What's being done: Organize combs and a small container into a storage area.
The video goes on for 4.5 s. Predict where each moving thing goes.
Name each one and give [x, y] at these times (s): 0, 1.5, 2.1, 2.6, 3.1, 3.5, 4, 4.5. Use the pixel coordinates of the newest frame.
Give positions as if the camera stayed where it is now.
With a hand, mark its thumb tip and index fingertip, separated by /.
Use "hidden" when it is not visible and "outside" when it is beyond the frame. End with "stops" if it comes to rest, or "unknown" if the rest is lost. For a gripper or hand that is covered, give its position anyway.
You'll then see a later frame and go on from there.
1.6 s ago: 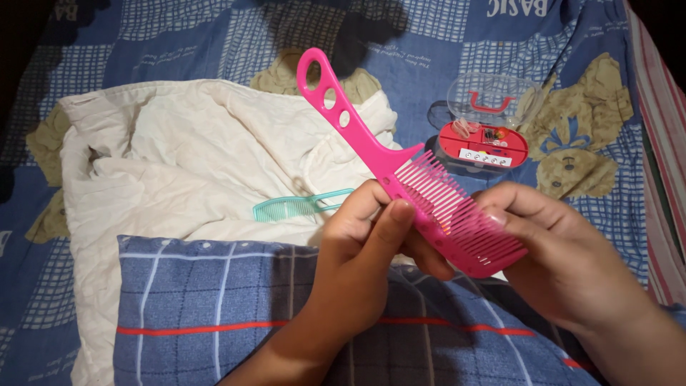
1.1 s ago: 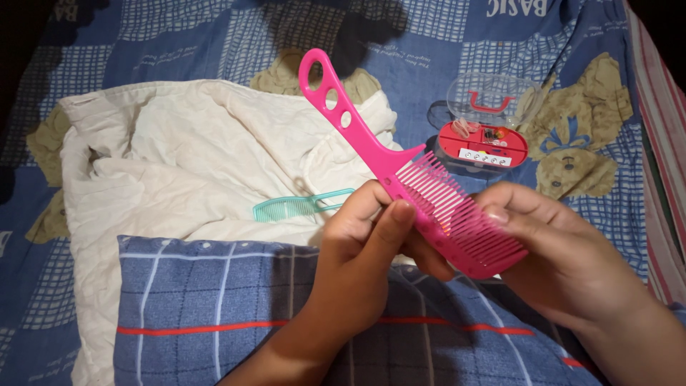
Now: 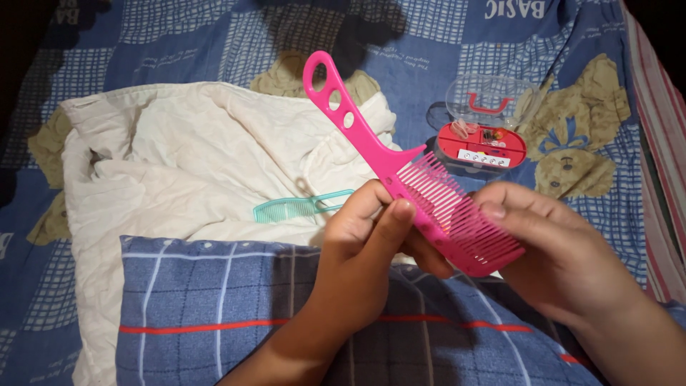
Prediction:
pink comb: [408, 182] [410, 178] [407, 179] [381, 165] [367, 167] [373, 174] stops
left hand: [401, 204]/[422, 214] [403, 200]/[424, 208] [400, 199]/[420, 208] [379, 184]/[394, 193] [367, 178]/[377, 187] [377, 186]/[387, 196] stops
right hand: [500, 207]/[483, 219] [499, 206]/[480, 213] [494, 209]/[475, 215] [548, 112]/[536, 117] [474, 163]/[470, 169] [467, 161]/[464, 167] [462, 155]/[460, 159] [462, 162]/[464, 163]

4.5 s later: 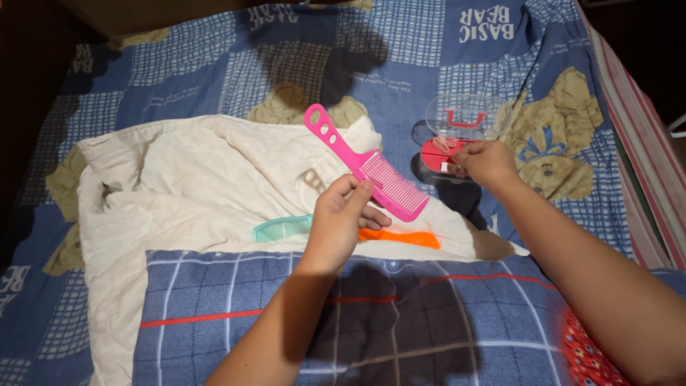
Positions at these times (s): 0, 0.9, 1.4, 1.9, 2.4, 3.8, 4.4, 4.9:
pink comb: [366, 168] [366, 166] [369, 165] [371, 163] [373, 163] [375, 170] [356, 155] [376, 145]
orange comb: [397, 236] [397, 236] [397, 236] [397, 236] [397, 236] [397, 236] [397, 236] [408, 218]
clear plastic container with red tray: [453, 157] [453, 157] [453, 157] [453, 157] [453, 157] [465, 163] [475, 158] [516, 161]
left hand: [368, 181]/[376, 192] [369, 178]/[379, 187] [370, 178]/[382, 185] [373, 177]/[385, 184] [374, 178]/[386, 185] [376, 181]/[383, 192] [359, 164]/[359, 159] [369, 161]/[360, 155]
right hand: [457, 156]/[459, 158] [455, 153]/[458, 151] [453, 151]/[454, 150] [456, 152]/[459, 148] [456, 156]/[456, 150] [463, 157]/[471, 138] [462, 158]/[476, 122] [420, 214]/[416, 202]

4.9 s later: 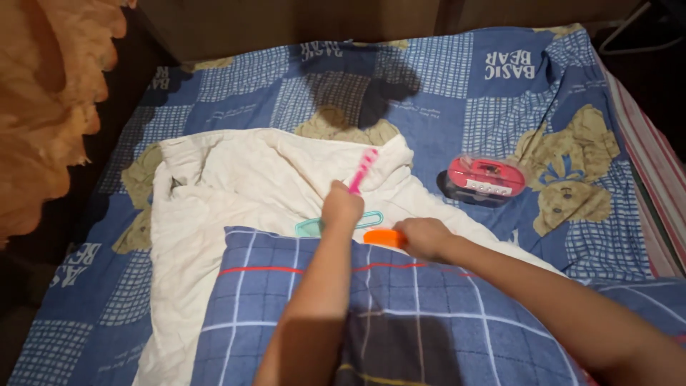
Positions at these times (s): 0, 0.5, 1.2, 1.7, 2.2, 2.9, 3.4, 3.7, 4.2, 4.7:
pink comb: [357, 180] [368, 217] [477, 164] [485, 185] [633, 111] [561, 119] [431, 151] stops
teal comb: [319, 226] [316, 243] [467, 163] [451, 206] [574, 127] [518, 119] [454, 132] stops
orange comb: [390, 238] [424, 221] [462, 204] [472, 203] [617, 125] [561, 129] [494, 144] stops
clear plastic container with red tray: [486, 179] [486, 179] [486, 179] [486, 179] [333, 206] [336, 164] [348, 184] [368, 185] [522, 129] [556, 112]
left hand: [351, 196]/[342, 190] [355, 231]/[349, 222] [462, 168]/[450, 172] [449, 184]/[441, 185] [322, 254]/[345, 197] [340, 212]/[349, 159] [368, 215]/[374, 151] [386, 215]/[393, 151] [386, 197]/[379, 144] [375, 185]/[375, 145]
right hand: [402, 244]/[397, 233] [417, 209]/[423, 204] [463, 177]/[457, 179] [494, 176]/[485, 175] [592, 146]/[581, 148] [586, 135]/[592, 139] [418, 199]/[422, 146] [392, 213]/[397, 159] [530, 143]/[570, 102] [574, 131]/[601, 78]

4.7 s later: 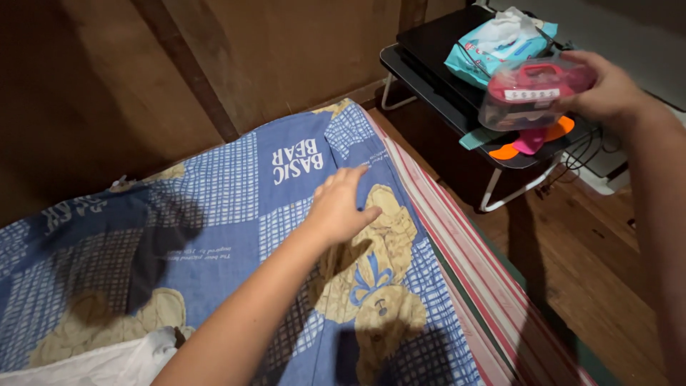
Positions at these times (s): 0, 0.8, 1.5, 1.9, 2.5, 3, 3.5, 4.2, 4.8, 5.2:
clear plastic container with red tray: [533, 93] [551, 103] [541, 208] [541, 187] [601, 110] [562, 110] [548, 110] [584, 113] [478, 151] [468, 140]
blue plaid pillow: outside outside outside [432, 384] [389, 324] [153, 364] outside stops
white blanket: [102, 365] [102, 365] [102, 365] [102, 365] [102, 365] [102, 365] outside [309, 243] [288, 260] [291, 263]
left hand: [378, 211]/[364, 164] [373, 213]/[359, 173] [377, 247]/[368, 233] [403, 335]/[404, 345] [288, 193]/[272, 196] [221, 230]/[217, 228] [409, 263]/[393, 256] [151, 121]/[137, 126] [289, 136]/[290, 138] [446, 140]/[417, 92]
right hand: [552, 109]/[561, 55] [559, 141]/[595, 71] [544, 232]/[578, 193] [550, 214]/[577, 189] [616, 146]/[647, 117] [572, 140]/[596, 103] [559, 143]/[592, 101] [596, 145]/[629, 113] [484, 179]/[513, 140] [478, 161]/[507, 116]

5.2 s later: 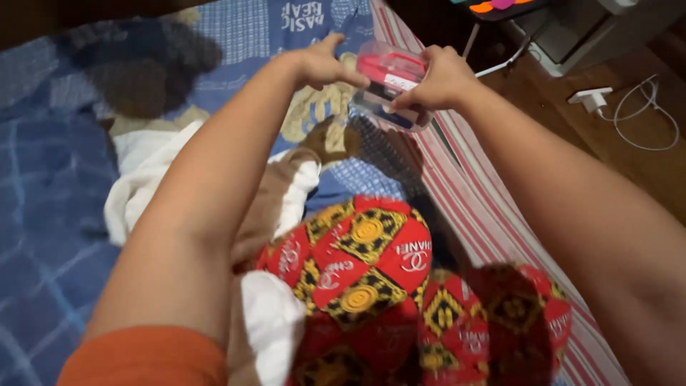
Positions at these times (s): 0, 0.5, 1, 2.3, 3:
clear plastic container with red tray: [392, 85] [413, 73] [505, 93] [573, 211] [652, 126]
left hand: [365, 85]/[342, 36] [400, 93]/[399, 40] [498, 82]/[491, 72] [548, 211]/[575, 175] [614, 125]/[662, 73]
right hand: [397, 106]/[428, 57] [419, 103]/[443, 39] [519, 139]/[577, 94] outside [634, 182]/outside

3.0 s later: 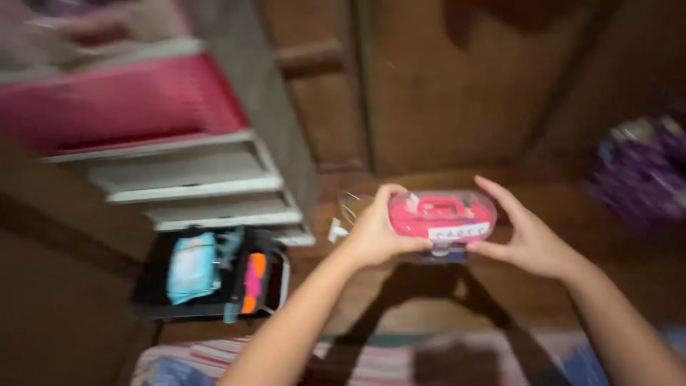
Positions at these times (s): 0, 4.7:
right hand: [475, 248]/[483, 182] outside

